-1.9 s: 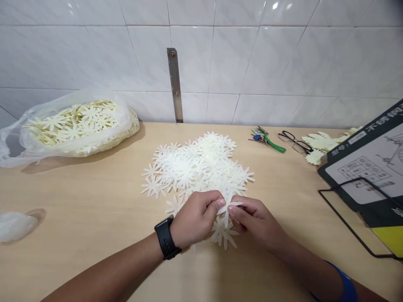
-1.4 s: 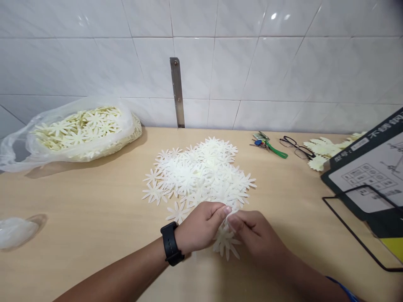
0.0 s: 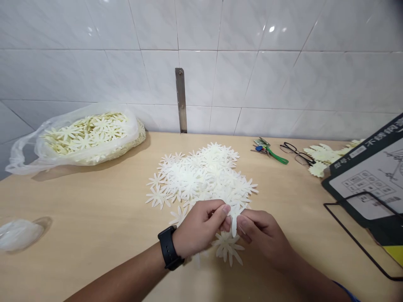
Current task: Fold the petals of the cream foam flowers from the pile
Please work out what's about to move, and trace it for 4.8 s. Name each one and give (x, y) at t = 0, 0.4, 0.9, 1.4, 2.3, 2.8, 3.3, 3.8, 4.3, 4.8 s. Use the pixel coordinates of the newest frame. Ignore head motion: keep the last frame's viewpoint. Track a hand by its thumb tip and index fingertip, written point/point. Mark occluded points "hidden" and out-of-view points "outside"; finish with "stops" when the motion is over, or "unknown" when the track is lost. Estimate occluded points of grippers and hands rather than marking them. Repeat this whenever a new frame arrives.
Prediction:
cream foam flower: (235, 212) (235, 208) (236, 207) (229, 207) (231, 213) (233, 219) (235, 216) (235, 223) stops
left hand: (231, 207)/(227, 230) (229, 204)/(227, 215) (228, 200)/(228, 211) (229, 207)/(222, 214) (232, 214)/(230, 219) (230, 214)/(238, 211) (231, 216)/(235, 213) (235, 222)/(238, 221) (236, 224)/(236, 219) (233, 221)/(235, 218)
right hand: (238, 216)/(250, 240) (239, 211)/(247, 236) (239, 208)/(244, 232) (236, 211)/(243, 233) (236, 211)/(239, 228) (235, 211)/(238, 228) (238, 215)/(236, 235) (233, 215)/(233, 237) (232, 214)/(230, 236) (234, 215)/(226, 235)

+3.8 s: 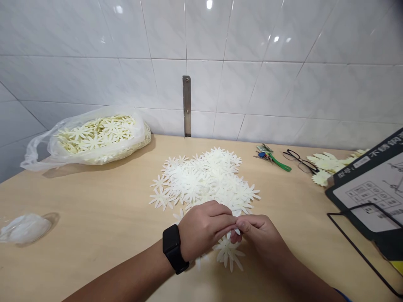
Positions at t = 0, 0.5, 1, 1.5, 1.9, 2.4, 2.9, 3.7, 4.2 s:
cream foam flower: (236, 226) (235, 222) (233, 224) (236, 226) (236, 230) (240, 220) (233, 218) (228, 214) (233, 222)
left hand: (236, 224)/(239, 223) (237, 226)/(237, 221) (234, 223)/(236, 220) (235, 227)/(239, 223) (232, 221)/(238, 222) (232, 214)/(229, 222) (221, 201)/(210, 218) (227, 209)/(225, 216) (238, 217)/(232, 242)
right hand: (234, 217)/(233, 240) (233, 216)/(230, 238) (235, 217)/(226, 237) (236, 219)/(233, 235) (236, 220)/(234, 233) (234, 222)/(231, 210) (236, 216)/(241, 228) (234, 217)/(233, 220) (232, 228)/(232, 235)

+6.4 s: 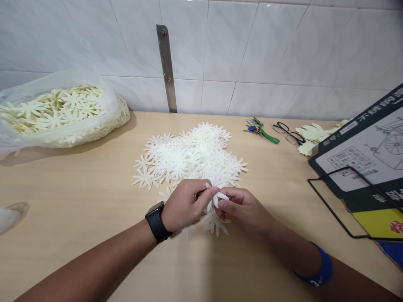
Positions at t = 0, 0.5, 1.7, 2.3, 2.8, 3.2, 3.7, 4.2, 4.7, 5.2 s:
cream foam flower: (215, 196) (215, 196) (216, 196) (217, 196) (217, 195) (218, 186) (226, 191) stops
left hand: (216, 188)/(202, 204) (216, 188)/(201, 204) (215, 189)/(202, 205) (215, 189)/(202, 204) (213, 190)/(202, 205) (209, 182)/(213, 183) (220, 202)/(229, 197) (222, 201)/(227, 196) (221, 200)/(228, 196) (216, 195)/(223, 196)
right hand: (217, 202)/(218, 211) (217, 207)/(218, 210) (217, 205)/(219, 211) (216, 205)/(218, 211) (215, 203)/(218, 211) (217, 194)/(224, 207) (223, 194)/(226, 207) (224, 193)/(226, 205) (222, 194)/(227, 207) (221, 194)/(225, 208)

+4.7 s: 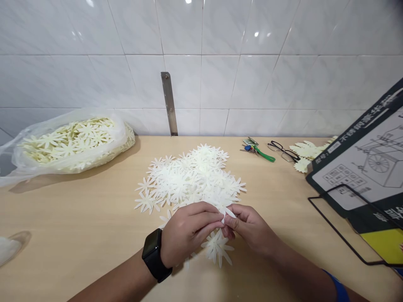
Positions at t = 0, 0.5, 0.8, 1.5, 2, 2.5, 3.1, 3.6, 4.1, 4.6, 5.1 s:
cream foam flower: hidden hidden hidden hidden hidden hidden (45, 128) (203, 124) (203, 121) (205, 125) (204, 133)
left hand: (221, 224)/(227, 220) (215, 218)/(222, 220) (194, 187)/(195, 192) (188, 181)/(189, 177) (141, 165)/(144, 153) (84, 150)/(80, 146) (58, 128)/(51, 123) (197, 109)/(192, 101) (193, 121)/(189, 127) (205, 130)/(196, 127) (197, 134)/(194, 139)
right hand: (221, 218)/(227, 231) (220, 218)/(225, 232) (217, 222)/(226, 234) (227, 196)/(226, 181) (228, 192)/(224, 173) (238, 185)/(235, 181) (244, 181)/(240, 178) (209, 130)/(208, 147) (199, 125)/(205, 138) (207, 130)/(206, 142) (215, 137)/(208, 148)

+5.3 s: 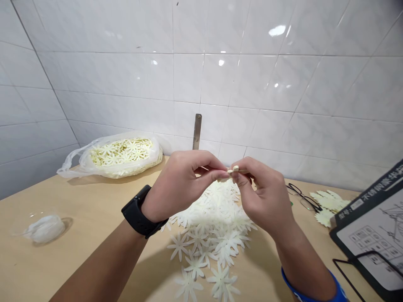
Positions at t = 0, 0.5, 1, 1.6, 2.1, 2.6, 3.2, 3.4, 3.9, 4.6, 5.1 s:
cream foam flower: (232, 170) (232, 170) (226, 169) (233, 169) (226, 170) (236, 171) (237, 173) (238, 179) (238, 171) (240, 177) (241, 171)
left hand: (228, 173)/(227, 177) (234, 174)/(233, 173) (216, 163)/(220, 161) (229, 169)/(233, 169) (222, 169)/(225, 170) (227, 173)/(231, 173) (229, 173)/(234, 172) (224, 168)/(233, 168) (230, 171)/(233, 170) (238, 177)/(241, 177) (232, 169)/(234, 171)
right hand: (237, 174)/(230, 180) (233, 174)/(226, 180) (229, 170)/(228, 177) (236, 172)/(232, 182) (229, 172)/(230, 173) (234, 173)/(233, 174) (237, 172)/(235, 177) (231, 180)/(229, 184) (236, 175)/(230, 176) (247, 177)/(236, 184) (240, 173)/(240, 179)

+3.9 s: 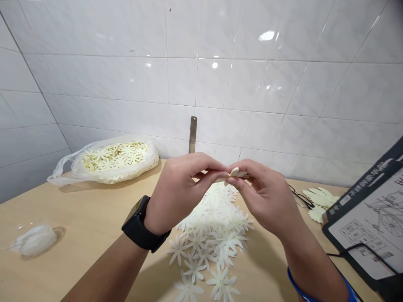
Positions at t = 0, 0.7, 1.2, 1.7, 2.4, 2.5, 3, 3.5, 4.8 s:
left hand: (226, 174)/(228, 173) (233, 179)/(236, 180) (228, 172)/(229, 174) (229, 176)/(229, 179) (231, 181)/(232, 179) (232, 181)/(234, 181) (228, 175)/(231, 174) (218, 173)/(233, 171) (224, 172)/(228, 175)
right hand: (232, 177)/(226, 179) (242, 180)/(231, 186) (235, 175)/(236, 182) (237, 172)/(237, 180) (238, 177)/(232, 182) (239, 177)/(233, 181) (235, 176)/(229, 183) (228, 177)/(223, 181) (231, 179)/(226, 187)

